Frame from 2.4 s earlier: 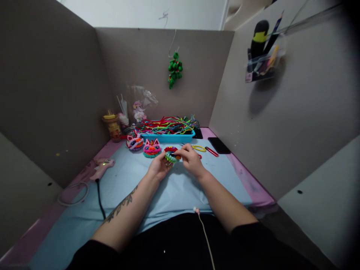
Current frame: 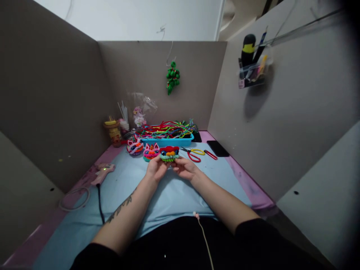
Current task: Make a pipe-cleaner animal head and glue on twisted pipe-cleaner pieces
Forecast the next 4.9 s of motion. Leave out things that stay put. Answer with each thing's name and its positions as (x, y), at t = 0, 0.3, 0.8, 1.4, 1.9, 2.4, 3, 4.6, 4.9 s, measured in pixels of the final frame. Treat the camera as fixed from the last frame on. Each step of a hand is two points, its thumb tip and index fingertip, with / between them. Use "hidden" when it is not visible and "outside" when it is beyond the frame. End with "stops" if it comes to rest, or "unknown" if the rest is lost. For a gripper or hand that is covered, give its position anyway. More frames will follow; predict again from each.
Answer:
left hand: (164, 155)/(166, 150) (162, 153)/(164, 151) (163, 155)/(167, 151) (162, 153)/(163, 152) (165, 155)/(163, 151) (164, 157)/(163, 152) (163, 162)/(158, 155) (114, 174)/(108, 171) (112, 170)/(100, 172)
right hand: (174, 161)/(174, 157) (175, 158)/(176, 155) (174, 160)/(175, 155) (175, 158)/(176, 155) (179, 158)/(178, 151) (180, 160)/(182, 159) (184, 156)/(184, 156) (162, 167)/(161, 168) (162, 166)/(161, 166)

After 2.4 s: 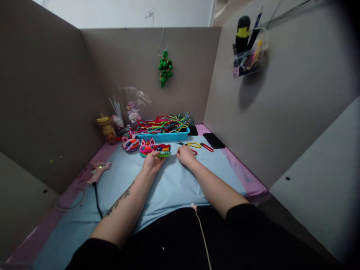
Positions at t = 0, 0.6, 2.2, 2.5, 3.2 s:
pink hot glue gun: (99, 172) (99, 172) (100, 168) (102, 167) (101, 160)
left hand: (160, 152)/(159, 147) (159, 158)/(153, 150) (110, 173)/(104, 170) (108, 169)/(96, 171) (103, 158)/(106, 162)
right hand: (177, 154)/(178, 153) (181, 150)/(180, 150) (159, 162)/(158, 163) (159, 161)/(158, 162) (158, 166)/(158, 165)

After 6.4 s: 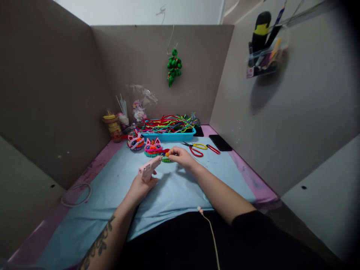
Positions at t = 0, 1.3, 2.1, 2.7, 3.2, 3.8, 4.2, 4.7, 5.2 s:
red and green pipe-cleaner animal head: (166, 156) (169, 154) (168, 152) (167, 146) stops
pink hot glue gun: (150, 168) (102, 174) stops
small yellow-orange twisted pipe-cleaner piece: (168, 154) (172, 149) (173, 148) (174, 147) (174, 148) (169, 144) stops
left hand: (156, 179)/(157, 168) (163, 156)/(161, 152) (171, 152)/(167, 152) (173, 154)/(168, 148) (173, 155)/(170, 147) (163, 147)/(161, 148) (164, 149)/(165, 144) stops
right hand: (167, 157)/(168, 156) (173, 151)/(173, 151) (174, 149)/(174, 149) (176, 149)/(176, 150) (177, 150)/(176, 150) (180, 145)/(179, 147) (175, 151)/(171, 146) (177, 150)/(175, 141) (173, 154)/(174, 143)

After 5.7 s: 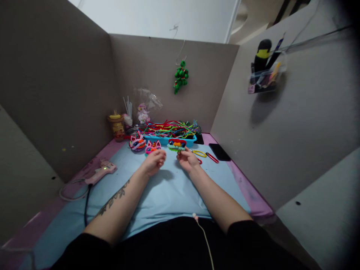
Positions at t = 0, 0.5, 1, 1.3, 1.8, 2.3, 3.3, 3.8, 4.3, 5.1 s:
red and green pipe-cleaner animal head: (177, 146) (170, 157) stops
small yellow-orange twisted pipe-cleaner piece: (178, 144) (170, 155) (172, 158) stops
left hand: (163, 153)/(161, 154) (151, 149)/(151, 147) (162, 161)/(163, 158) (161, 161)/(162, 159) (162, 161)/(164, 160) (163, 162)/(164, 162) (167, 162)/(164, 164) (133, 127)/(133, 129) (140, 130)/(136, 131) (148, 110)/(148, 111)
right hand: (181, 153)/(183, 146) (175, 160)/(176, 153) (179, 161)/(178, 154) (179, 161)/(178, 154) (178, 163)/(177, 153) (178, 162)/(177, 154) (180, 157)/(178, 156) (185, 155)/(181, 153) (185, 154)/(181, 151) (183, 160)/(183, 161)

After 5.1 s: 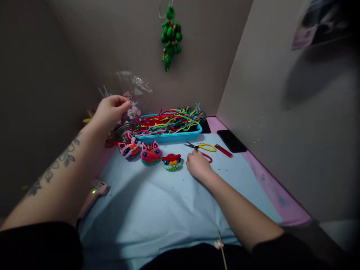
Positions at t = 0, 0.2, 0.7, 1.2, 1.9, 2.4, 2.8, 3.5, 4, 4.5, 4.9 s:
small red craft piece: hidden (149, 133) (161, 165) (164, 167) (166, 168) (165, 168) (165, 168) (166, 171) (168, 173) (170, 181) (170, 182)
left hand: (130, 106)/(130, 107) (151, 133)/(148, 132) (162, 165)/(160, 163) (163, 169)/(162, 167) (164, 172)/(164, 167) (166, 171)/(165, 168) (166, 170)/(166, 166) (167, 173)/(166, 168) (168, 174)/(167, 172) (170, 176)/(170, 176) (171, 177)/(172, 178)
right hand: (189, 161)/(188, 161) (194, 161)/(191, 159) (175, 168)/(171, 166) (174, 172)/(166, 166) (175, 176)/(173, 178) (175, 176)/(172, 178) (175, 176)/(172, 177) (172, 177)/(169, 176) (168, 178)/(168, 178) (173, 174)/(169, 173) (173, 174)/(170, 176)

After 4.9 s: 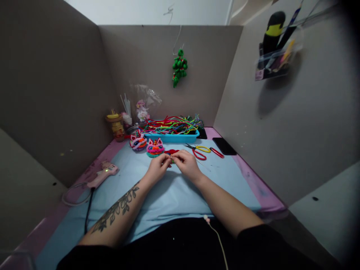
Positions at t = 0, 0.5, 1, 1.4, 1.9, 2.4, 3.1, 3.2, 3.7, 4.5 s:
small red craft piece: (170, 164) (171, 159) (171, 158) (171, 158) (170, 159) (171, 158) (168, 165) (168, 164) (166, 153) (167, 153)
left hand: (172, 161)/(172, 162) (170, 158)/(169, 162) (171, 158)/(169, 163) (172, 158)/(168, 164) (172, 159)/(167, 163) (173, 160)/(170, 158) (170, 156)/(170, 158) (169, 155)/(170, 157) (166, 154)/(166, 150) (167, 155)/(166, 151)
right hand: (173, 158)/(171, 159) (173, 158)/(171, 159) (174, 158)/(171, 160) (174, 158)/(172, 161) (173, 158)/(171, 161) (174, 159)/(172, 162) (174, 159)/(171, 162) (174, 158)/(172, 161) (182, 154)/(180, 159) (166, 164)/(168, 166)

